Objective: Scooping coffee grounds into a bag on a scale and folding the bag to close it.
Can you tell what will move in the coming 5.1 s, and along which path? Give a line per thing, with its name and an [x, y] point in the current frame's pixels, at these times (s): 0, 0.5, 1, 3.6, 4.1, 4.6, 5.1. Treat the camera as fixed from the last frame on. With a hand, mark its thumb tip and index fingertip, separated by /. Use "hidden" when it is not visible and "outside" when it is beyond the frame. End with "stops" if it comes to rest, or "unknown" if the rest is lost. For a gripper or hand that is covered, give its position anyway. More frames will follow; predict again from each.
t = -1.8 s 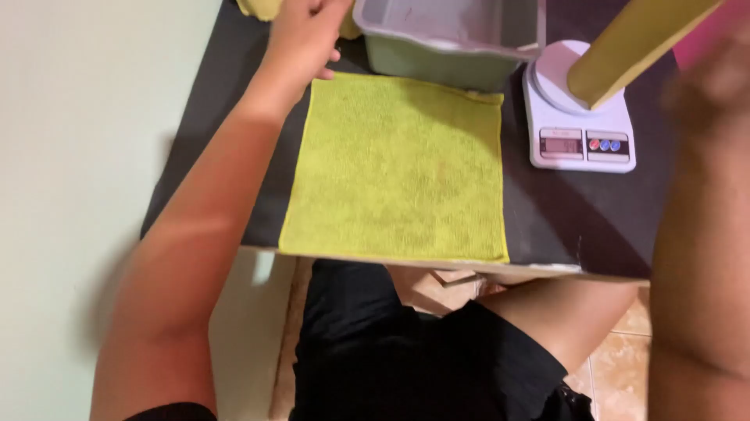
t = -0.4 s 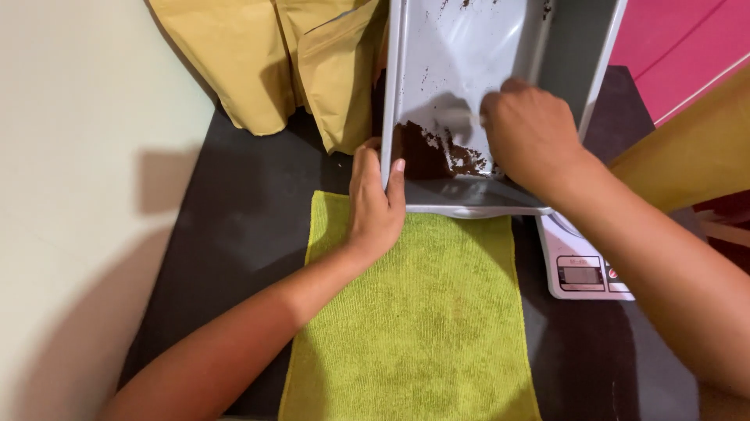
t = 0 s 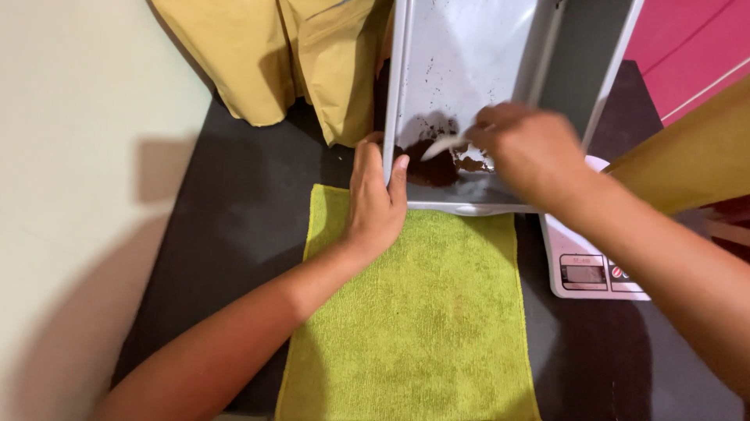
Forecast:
gray plastic tub: [498, 88] [490, 93] [482, 99] [488, 90] [489, 92] [493, 84] [494, 99]
white plastic spoon: [451, 143] [496, 158] [430, 161] hidden [611, 59] [453, 96] [452, 179]
left hand: [401, 157]/[390, 139] [400, 152]/[394, 144] [399, 147]/[387, 160] [402, 142]/[397, 156] [400, 142]/[394, 160] [399, 155]/[390, 167] [399, 159]/[396, 166]
right hand: [480, 139]/[475, 147] [532, 144]/[535, 151] [440, 161]/[435, 157] unknown

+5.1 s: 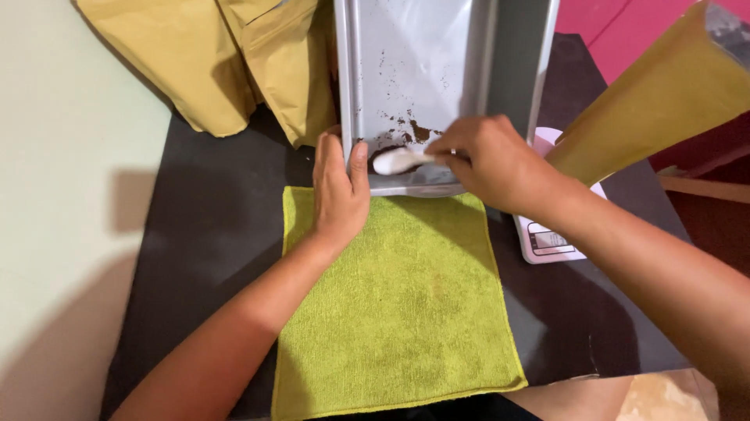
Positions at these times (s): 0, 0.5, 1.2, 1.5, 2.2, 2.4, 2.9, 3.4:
gray plastic tub: [439, 76] [438, 84] [438, 94] [440, 90] [428, 71] [427, 71] [436, 73] [440, 69]
white plastic spoon: [412, 158] [397, 151] [418, 157] [393, 158] [432, 154] [441, 153] [419, 147] [397, 155]
left hand: [358, 144]/[359, 152] [357, 144]/[356, 142] [359, 141]/[355, 143] [360, 143]/[350, 136] [359, 146]/[350, 156] stops
right hand: [440, 158]/[428, 154] [413, 153]/[404, 148] [443, 158]/[432, 153] [411, 162]/[402, 157] [476, 142]/[481, 144] [476, 145]/[473, 154] [446, 137]/[446, 148] [410, 148]/[405, 149]

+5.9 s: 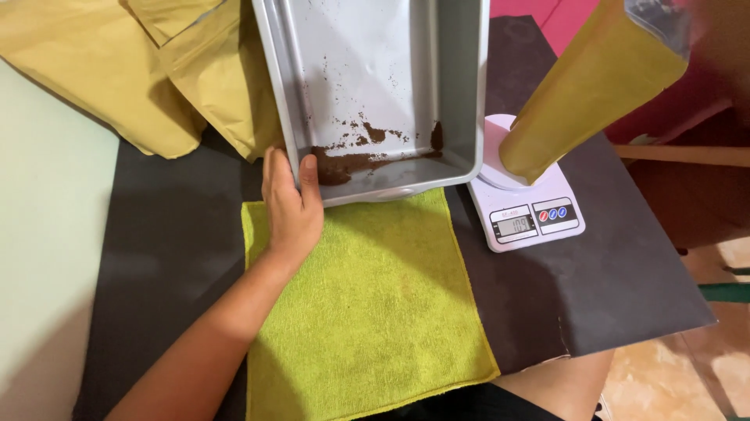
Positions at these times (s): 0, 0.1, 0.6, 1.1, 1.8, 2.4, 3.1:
white plastic spoon: hidden [476, 22] [432, 104] [410, 146] [357, 158] [340, 132] [364, 150]
left hand: [307, 158]/[301, 175] [305, 157]/[304, 175] [304, 164]/[302, 174] [302, 159]/[307, 167] [307, 165]/[304, 157] [302, 161]/[306, 166] [299, 159]/[302, 157]
right hand: [546, 56]/[540, 71] [521, 75]/[516, 90] [449, 115]/[447, 119] [439, 124]/[440, 131] [382, 152]/[367, 151] [374, 127]/[364, 137] [391, 140]/[389, 154]

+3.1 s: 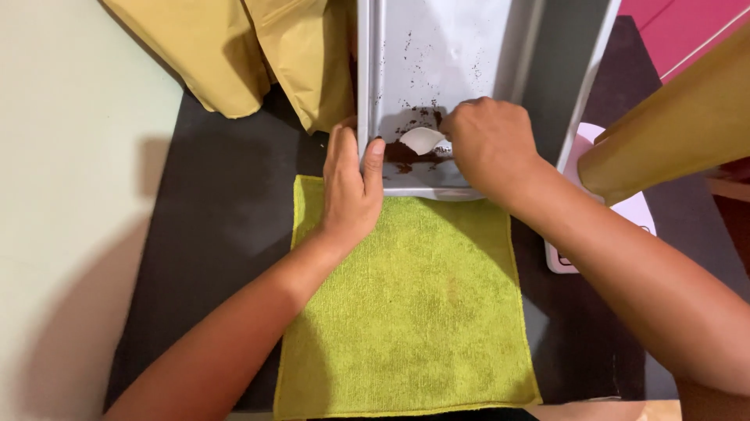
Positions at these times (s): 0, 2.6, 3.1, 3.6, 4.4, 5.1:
gray plastic tub: [475, 76] [469, 68] [477, 76] [472, 67] [510, 66] [527, 74]
left hand: [376, 140]/[374, 138] [375, 140]/[376, 152] [378, 141]/[376, 155] [371, 135]/[364, 159] [422, 157]/[407, 167] [431, 158]/[417, 178]

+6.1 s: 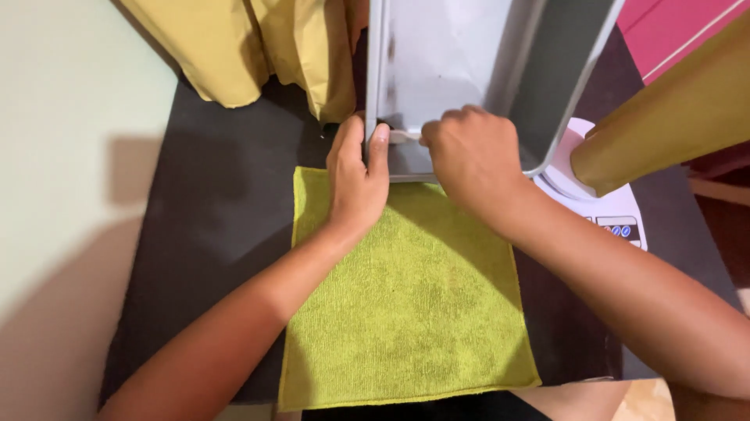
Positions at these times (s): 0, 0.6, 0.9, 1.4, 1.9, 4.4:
white plastic spoon: [405, 136] [438, 105] [432, 122] [414, 132] [432, 108] outside
left hand: [384, 128]/[376, 132] [382, 132]/[375, 151] [380, 132]/[375, 152] [370, 141]/[374, 155] [371, 139]/[375, 158] [371, 140]/[380, 151]
right hand: [437, 135]/[434, 149] [467, 111]/[479, 125] [469, 111]/[450, 124] [435, 126]/[429, 132] [453, 110]/[453, 120] [635, 181]/[692, 78]

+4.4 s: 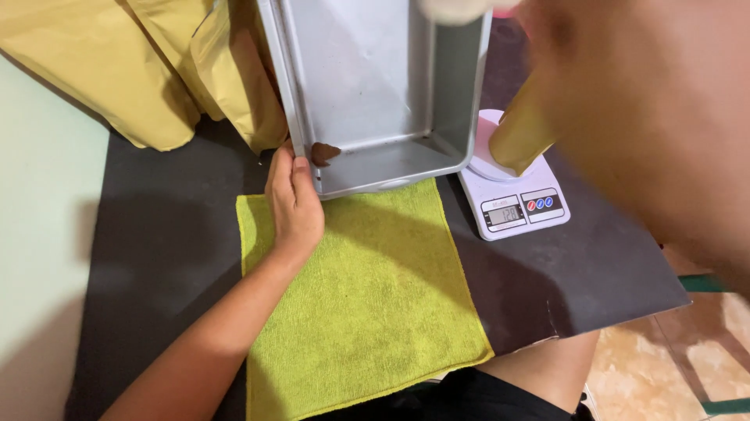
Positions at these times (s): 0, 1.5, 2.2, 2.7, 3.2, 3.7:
gray plastic tub: [375, 76] [364, 81] [364, 98] [363, 102] [372, 96] [373, 99]
white plastic spoon: [463, 7] [376, 89] [418, 88] [392, 104] [336, 169] [368, 153]
left hand: [297, 161]/[309, 170] [277, 111]/[278, 142] [284, 164]/[283, 183] [283, 175]/[282, 191] [285, 183]/[300, 165] [279, 181]/[298, 164]
right hand: [517, 159]/[537, 66] [424, 94]/[426, 100] [461, 87]/[458, 89] [435, 98]/[444, 111] [369, 165]/[363, 164] [402, 141]/[405, 153]

